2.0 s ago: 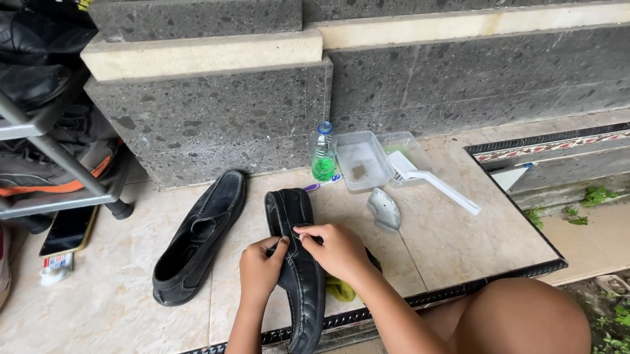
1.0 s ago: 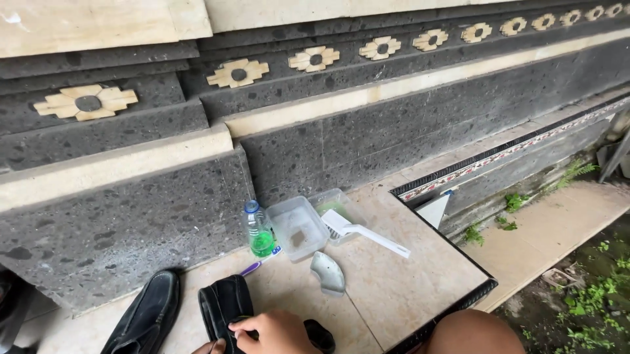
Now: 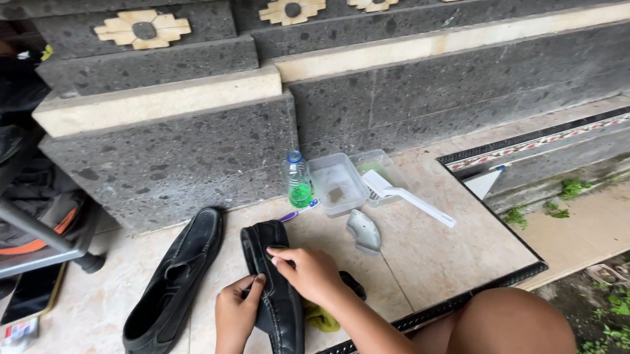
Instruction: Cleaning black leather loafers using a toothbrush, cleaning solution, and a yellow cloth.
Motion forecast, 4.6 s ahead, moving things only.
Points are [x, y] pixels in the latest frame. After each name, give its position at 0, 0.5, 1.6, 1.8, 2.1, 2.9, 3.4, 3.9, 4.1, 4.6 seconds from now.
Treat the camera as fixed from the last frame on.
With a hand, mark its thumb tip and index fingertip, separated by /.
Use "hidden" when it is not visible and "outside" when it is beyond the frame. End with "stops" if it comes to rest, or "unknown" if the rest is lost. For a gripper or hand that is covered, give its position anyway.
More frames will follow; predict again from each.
black leather loafer: [278, 293] [279, 300] [287, 302] [288, 304] [286, 306] [279, 306] [282, 307] [268, 306] [262, 305] [261, 300]
yellow and black cloth: [328, 313] [323, 310] [321, 317] [322, 320] [322, 324] [334, 316] [318, 290] [317, 302] [300, 287] [306, 301]
left hand: [262, 278]/[265, 289] [263, 276]/[261, 298] [265, 276]/[271, 279] [264, 278]/[273, 283] [262, 278]/[272, 287] [264, 277]/[245, 304] [259, 280]/[261, 300] [249, 283]/[251, 286] [244, 282]/[245, 283] [245, 280]/[248, 278]
right hand: [275, 260]/[268, 252] [274, 255]/[267, 248] [272, 264]/[264, 255] [274, 275]/[267, 267] [276, 281]/[269, 275] [297, 288]/[286, 290] [279, 246]/[271, 238] [280, 263]/[272, 255] [271, 245]/[259, 235] [281, 268]/[265, 266]

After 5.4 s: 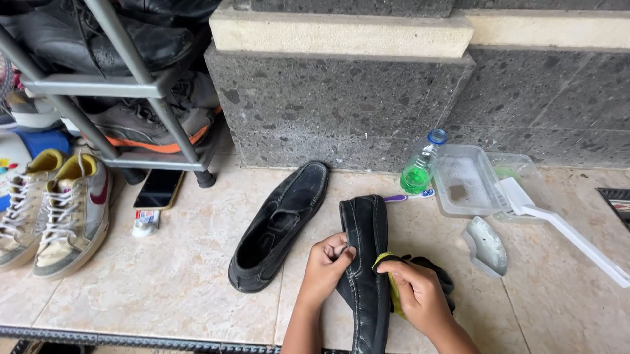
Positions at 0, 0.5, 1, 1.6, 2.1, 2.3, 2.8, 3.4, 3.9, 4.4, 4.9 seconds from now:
black leather loafer: [367, 277] [369, 282] [374, 283] stops
yellow and black cloth: [423, 277] [408, 276] [420, 278] [412, 277] [423, 268] [413, 283] [428, 265] [430, 253] stops
left hand: [354, 248]/[357, 252] [354, 250]/[346, 260] [361, 250]/[366, 254] [360, 250]/[371, 244] [365, 251]/[374, 247] [368, 250]/[378, 244] [363, 249]/[370, 250] [364, 248]/[374, 247] stops
right hand: [395, 270]/[379, 269] [393, 224]/[374, 220] [406, 280]/[389, 279] [403, 225]/[383, 219] [408, 260]/[387, 255] [405, 238]/[384, 223] [407, 258]/[385, 248] [405, 238]/[385, 223] [405, 257]/[388, 250] [403, 232]/[385, 216] [406, 255]/[390, 243]

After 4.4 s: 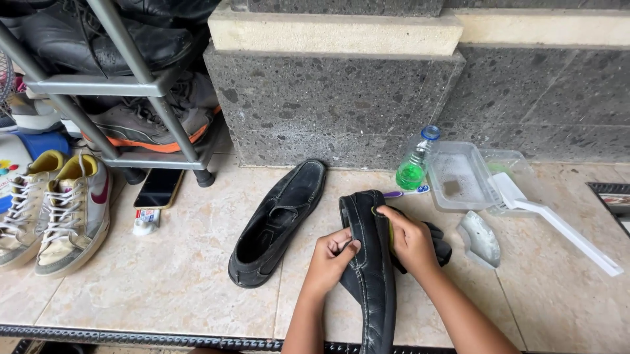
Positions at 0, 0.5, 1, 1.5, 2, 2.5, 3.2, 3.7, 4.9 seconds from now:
right hand: [398, 223]/[380, 208] [401, 245]/[385, 234] [395, 213]/[378, 201] [401, 253]/[386, 246] [393, 217]/[380, 201] [394, 243]/[382, 235] [394, 238]/[383, 225] [393, 235]/[381, 222] [392, 214]/[381, 200]

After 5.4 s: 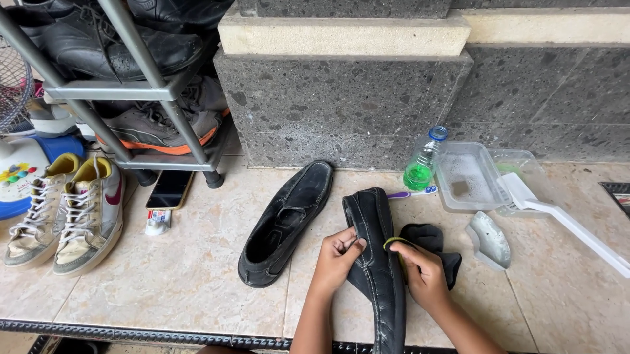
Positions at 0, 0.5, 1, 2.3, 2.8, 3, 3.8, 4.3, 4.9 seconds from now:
black leather loafer: [378, 273] [378, 271] [378, 272] [378, 273] [378, 272] [378, 270] [378, 266] [377, 263] [375, 259]
yellow and black cloth: [427, 247] [429, 232] [429, 251] [430, 234] [432, 242] [435, 233] stops
left hand: [365, 240]/[373, 238] [363, 238]/[367, 244] [366, 240]/[369, 244] [362, 233]/[350, 251] [365, 235]/[366, 245] [366, 235]/[365, 247] [365, 233]/[366, 246] [361, 232]/[363, 246] [363, 233]/[356, 249]
right hand: [404, 252]/[390, 245] [397, 215]/[385, 200] [404, 251]/[390, 242] [405, 229]/[391, 213] [408, 242]/[390, 229] [408, 226]/[393, 212] [407, 231]/[396, 216] [400, 239]/[383, 235] [399, 217]/[383, 209]

